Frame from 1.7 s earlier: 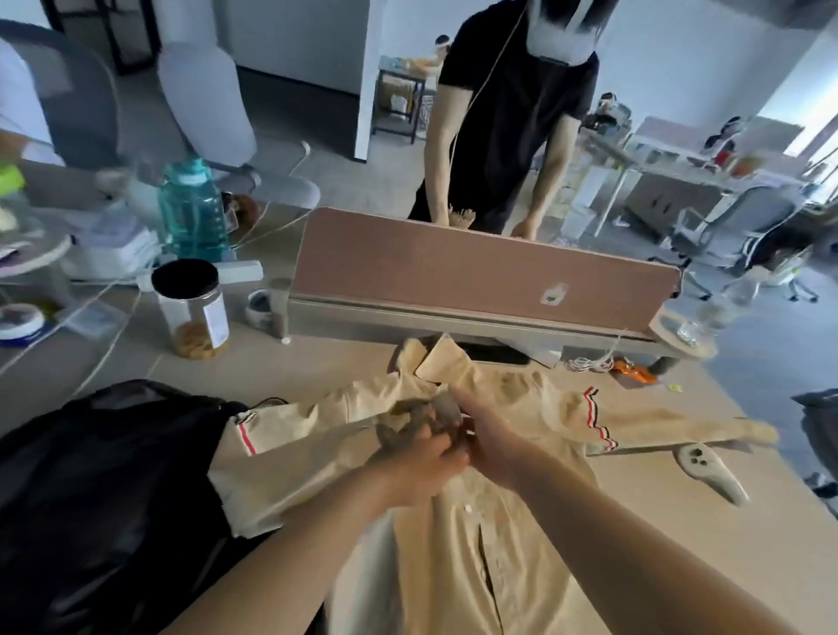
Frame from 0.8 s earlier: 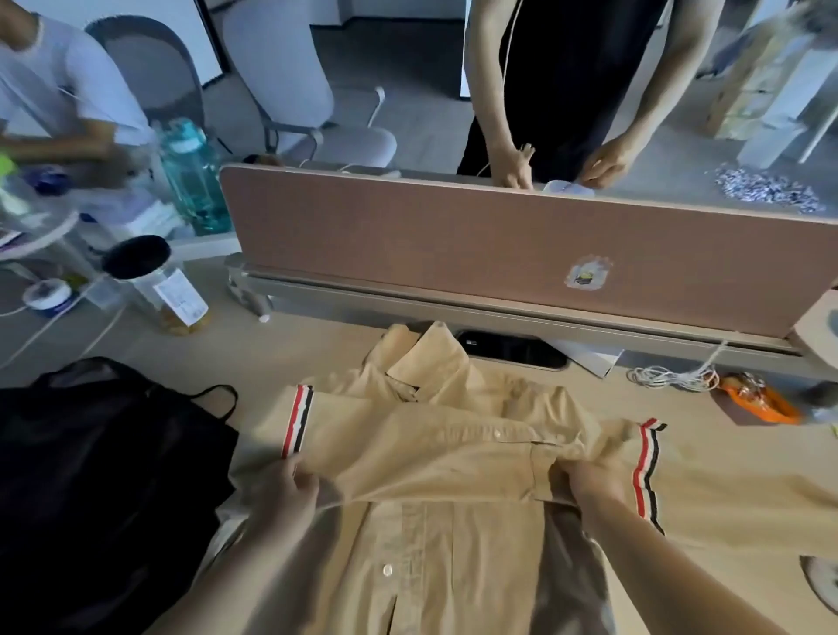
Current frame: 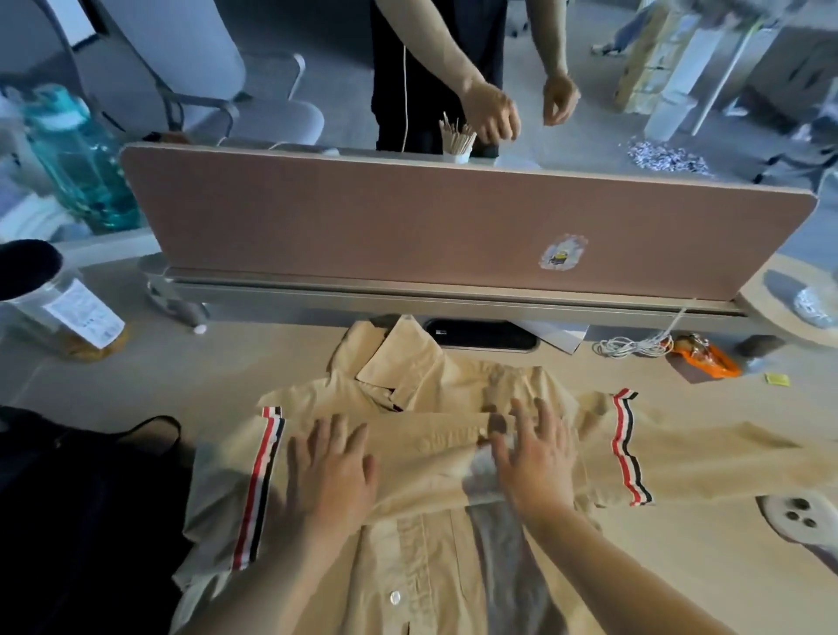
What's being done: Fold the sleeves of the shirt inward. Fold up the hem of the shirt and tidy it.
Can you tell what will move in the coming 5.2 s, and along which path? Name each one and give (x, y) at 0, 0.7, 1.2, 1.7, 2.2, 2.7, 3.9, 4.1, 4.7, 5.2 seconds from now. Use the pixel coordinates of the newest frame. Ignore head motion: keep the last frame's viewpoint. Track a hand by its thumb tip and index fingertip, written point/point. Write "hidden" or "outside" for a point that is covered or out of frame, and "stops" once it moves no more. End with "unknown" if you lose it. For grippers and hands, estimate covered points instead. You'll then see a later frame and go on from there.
tan button-up shirt: (426, 550) (431, 556) (486, 462) (528, 432) (546, 523) (412, 572) (405, 541) (398, 557) outside outside
left hand: (369, 453)/(364, 433) (361, 447)/(353, 410) (650, 484)/(657, 451) (674, 538)/(692, 489) (587, 379)/(607, 392) (212, 439)/(263, 471) (234, 485)/(231, 449) (235, 503)/(193, 474) outside outside
right hand: (497, 426)/(517, 394) (541, 435)/(552, 414) outside outside (790, 386)/(761, 391) (310, 538)/(310, 466) (541, 452)/(571, 427) (490, 459)/(507, 414) outside outside

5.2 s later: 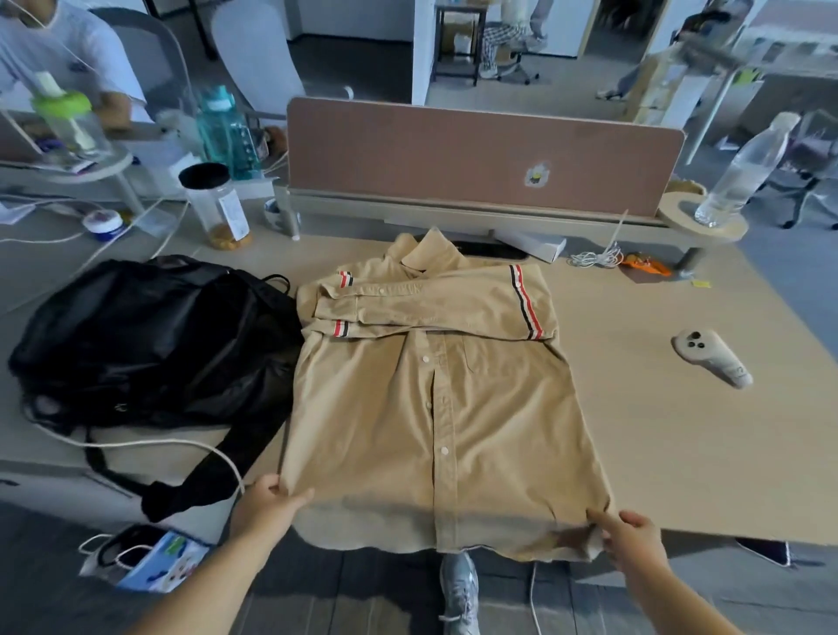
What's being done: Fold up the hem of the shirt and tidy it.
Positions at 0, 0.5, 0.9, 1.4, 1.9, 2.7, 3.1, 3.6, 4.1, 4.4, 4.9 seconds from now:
tan button-up shirt: (435, 393) (437, 432) (431, 371) (433, 342) (427, 342) (430, 338) (433, 273) (437, 285) (438, 297) (438, 295) (424, 288)
left hand: (314, 489)/(299, 492) (323, 541)/(323, 542) (283, 401)/(291, 405) (313, 368)/(296, 361) (301, 355)/(293, 366) (320, 385)/(316, 393) (304, 256)/(298, 250) (406, 273)/(398, 263) (386, 286)/(374, 282) (388, 278)/(376, 265) (336, 276)/(345, 275)
right hand: (582, 517)/(603, 526) (587, 552)/(577, 563) (601, 413)/(604, 419) (550, 365)/(556, 383) (552, 363)/(559, 379) (571, 410)/(568, 412) (581, 247)/(584, 263) (477, 273)/(488, 265) (486, 279)/(503, 271) (504, 281)/(515, 270) (525, 305)/(529, 315)

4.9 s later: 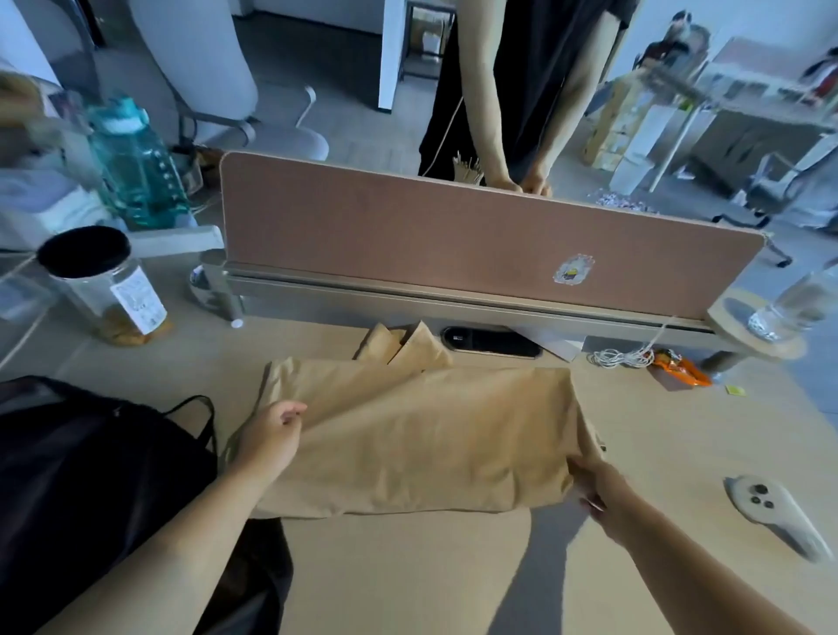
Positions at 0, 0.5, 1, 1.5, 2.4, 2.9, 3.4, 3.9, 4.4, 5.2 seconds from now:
tan button-up shirt: (426, 432) (344, 395) (324, 419) (324, 425) (342, 435) (347, 430) (362, 446) (385, 479) (378, 471) outside
left hand: (297, 418)/(310, 411) (298, 456)/(322, 436) (281, 421)/(265, 403) (299, 399)/(276, 354) (327, 402)/(320, 374) (302, 415)/(281, 390) (315, 404)/(291, 400) (330, 418)/(323, 448) (328, 440)/(313, 434) outside
right hand: (564, 462)/(565, 467) (291, 471)/(286, 436) (344, 548)/(331, 472) (343, 426)/(351, 419) (352, 397)/(366, 364) (387, 352)/(392, 370) (402, 385)/(396, 396) (425, 403)/(418, 421) (424, 416)/(417, 417) (88, 549)/(76, 608)

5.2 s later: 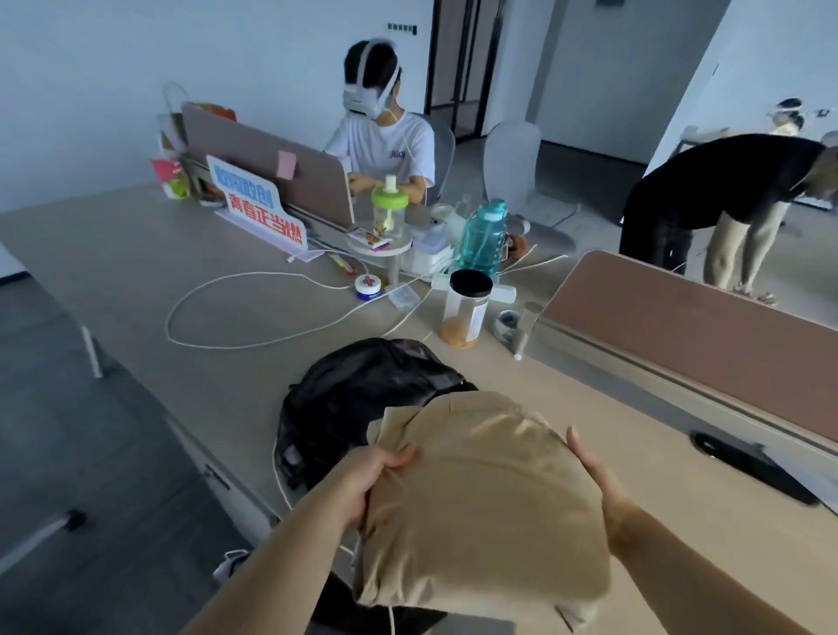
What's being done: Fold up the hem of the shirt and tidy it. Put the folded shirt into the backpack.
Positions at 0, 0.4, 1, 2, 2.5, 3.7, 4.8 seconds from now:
tan button-up shirt: (484, 504) (472, 477) (448, 413) (430, 420) (440, 396) (401, 396) (402, 378)
black backpack: (360, 412) (360, 412) (360, 412) (350, 431) (388, 469) (393, 450) (397, 417)
left hand: (430, 449)/(416, 458) (433, 443)/(425, 452) (419, 413)/(402, 417) (383, 371)/(386, 368) (384, 371)/(385, 363) (388, 358)/(376, 347) (340, 333)/(344, 322)
right hand: (558, 421)/(516, 453) (526, 470)/(502, 485) (522, 416)/(512, 430) (460, 450)/(460, 436) (469, 428)/(474, 428) (403, 390)/(423, 369) (359, 457)/(347, 414)

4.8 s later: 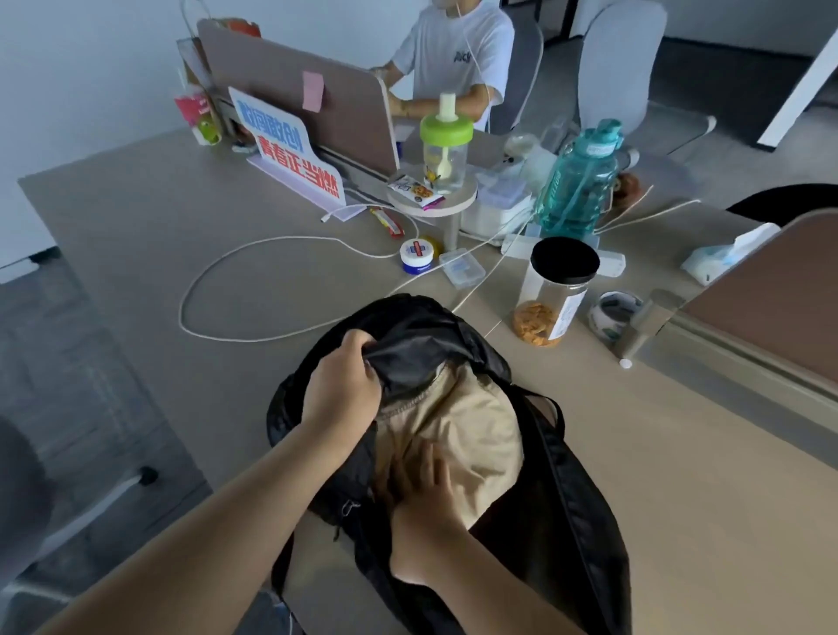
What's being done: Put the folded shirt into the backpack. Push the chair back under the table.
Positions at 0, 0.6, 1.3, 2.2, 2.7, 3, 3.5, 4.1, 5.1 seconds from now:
tan button-up shirt: (452, 439) (474, 423) (459, 458) stops
black backpack: (445, 478) (450, 467) (422, 437) stops
left hand: (361, 356)/(369, 336) (399, 393)/(391, 372) outside unknown
right hand: (390, 526)/(377, 457) (407, 483)/(401, 448) outside unknown

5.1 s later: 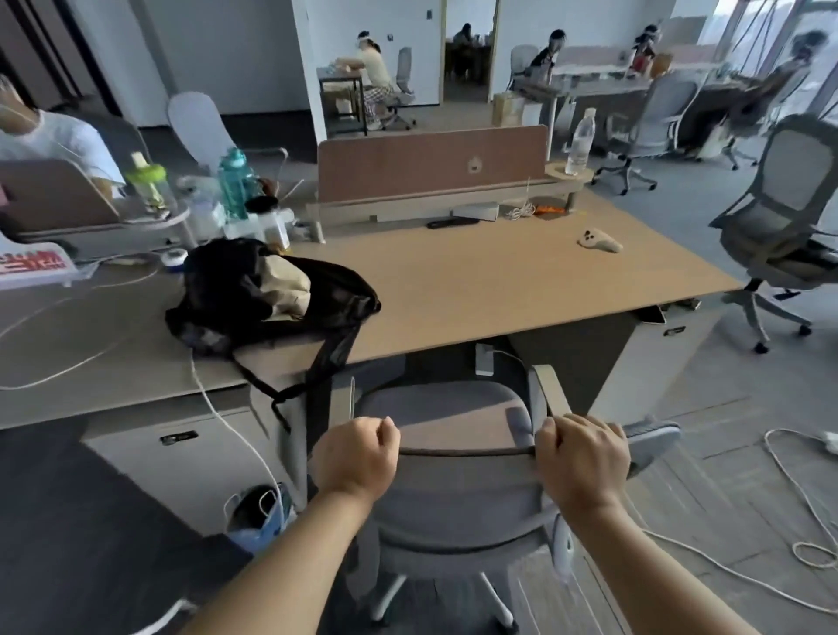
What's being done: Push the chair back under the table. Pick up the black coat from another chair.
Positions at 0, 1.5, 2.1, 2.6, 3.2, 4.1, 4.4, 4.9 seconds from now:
light gray office chair: (458, 491) (451, 303) (445, 303) hidden hidden hidden hidden hidden
left hand: (386, 416)/(371, 458) (365, 278)/(360, 303) (329, 266)/(315, 261) outside unknown
right hand: (556, 422)/(550, 454) (470, 274)/(474, 295) (462, 274)/(470, 281) (45, 272)/(17, 264) outside unknown

